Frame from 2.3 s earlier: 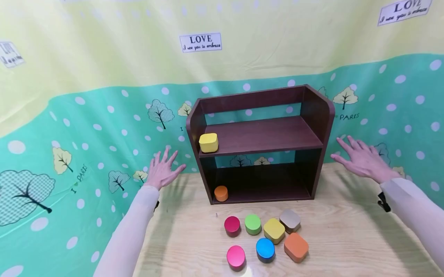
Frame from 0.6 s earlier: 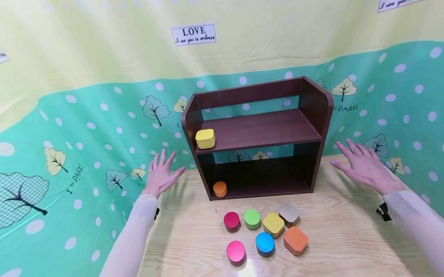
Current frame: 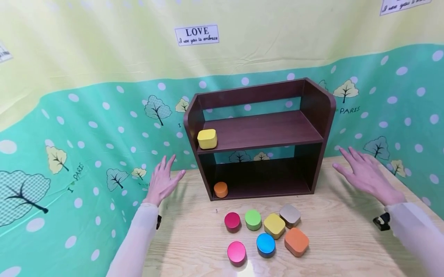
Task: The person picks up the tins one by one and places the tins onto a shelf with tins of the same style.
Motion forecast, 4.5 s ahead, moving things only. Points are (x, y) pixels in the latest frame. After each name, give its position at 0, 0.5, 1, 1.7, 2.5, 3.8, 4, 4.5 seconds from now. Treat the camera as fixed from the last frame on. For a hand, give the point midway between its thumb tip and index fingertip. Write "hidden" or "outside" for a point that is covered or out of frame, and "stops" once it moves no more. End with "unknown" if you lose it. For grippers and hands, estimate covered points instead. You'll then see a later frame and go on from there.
left hand: (175, 164) (174, 166) (184, 170) (204, 169) stops
right hand: (338, 156) (340, 159) (342, 168) (334, 184) (318, 213) (292, 243) stops

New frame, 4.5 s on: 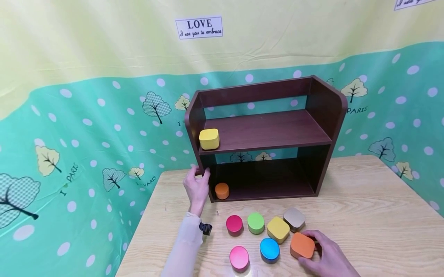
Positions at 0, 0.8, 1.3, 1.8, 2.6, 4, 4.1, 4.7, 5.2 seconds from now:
orange rounded square tin: (302, 245) (304, 235) (297, 212) (283, 196) (266, 171) (238, 138) stops
right hand: (298, 249) (299, 238) (291, 215) (279, 200) (263, 172) (235, 137) (234, 137) (234, 135) (244, 136)

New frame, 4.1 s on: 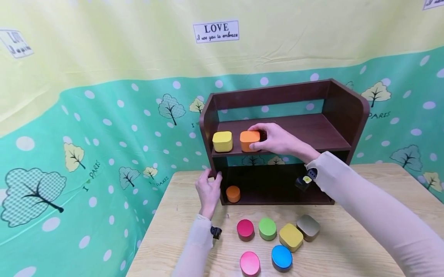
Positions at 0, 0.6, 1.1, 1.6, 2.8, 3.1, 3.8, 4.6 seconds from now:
right hand: (248, 139) (247, 138) (258, 139) (273, 148) (296, 185) (300, 194) (309, 209) (307, 219)

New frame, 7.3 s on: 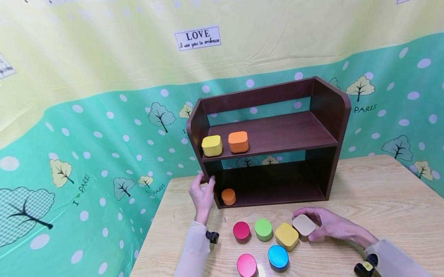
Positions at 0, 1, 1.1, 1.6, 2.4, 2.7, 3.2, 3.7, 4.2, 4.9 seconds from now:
gray-beige rounded square tin: (304, 226) (305, 226) (305, 225) (303, 222) (298, 219) (295, 214) (292, 204) (289, 194) (286, 178) (280, 155)
right hand: (300, 228) (301, 228) (300, 227) (300, 224) (294, 220) (291, 215) (287, 205) (284, 194) (281, 178) (275, 153)

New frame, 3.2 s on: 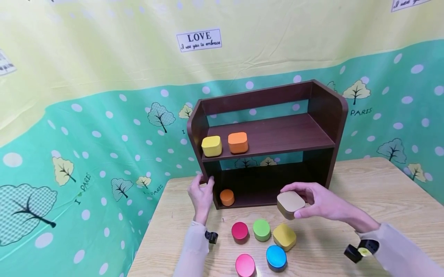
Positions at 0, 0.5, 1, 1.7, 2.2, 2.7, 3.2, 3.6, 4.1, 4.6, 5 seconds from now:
gray-beige rounded square tin: (291, 204) (288, 193) (285, 178) (279, 156) (274, 145) (269, 139) (265, 140) stops
right hand: (286, 204) (283, 194) (280, 178) (274, 154) (269, 142) (264, 136) (259, 137) (259, 138) (259, 138) (265, 137) (274, 140)

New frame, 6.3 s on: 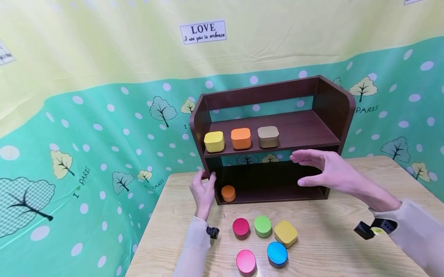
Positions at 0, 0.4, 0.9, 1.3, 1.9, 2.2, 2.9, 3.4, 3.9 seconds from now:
right hand: (293, 168) (291, 184) (289, 201) (288, 210) (287, 219) (288, 224) (286, 230) (285, 234) (285, 236)

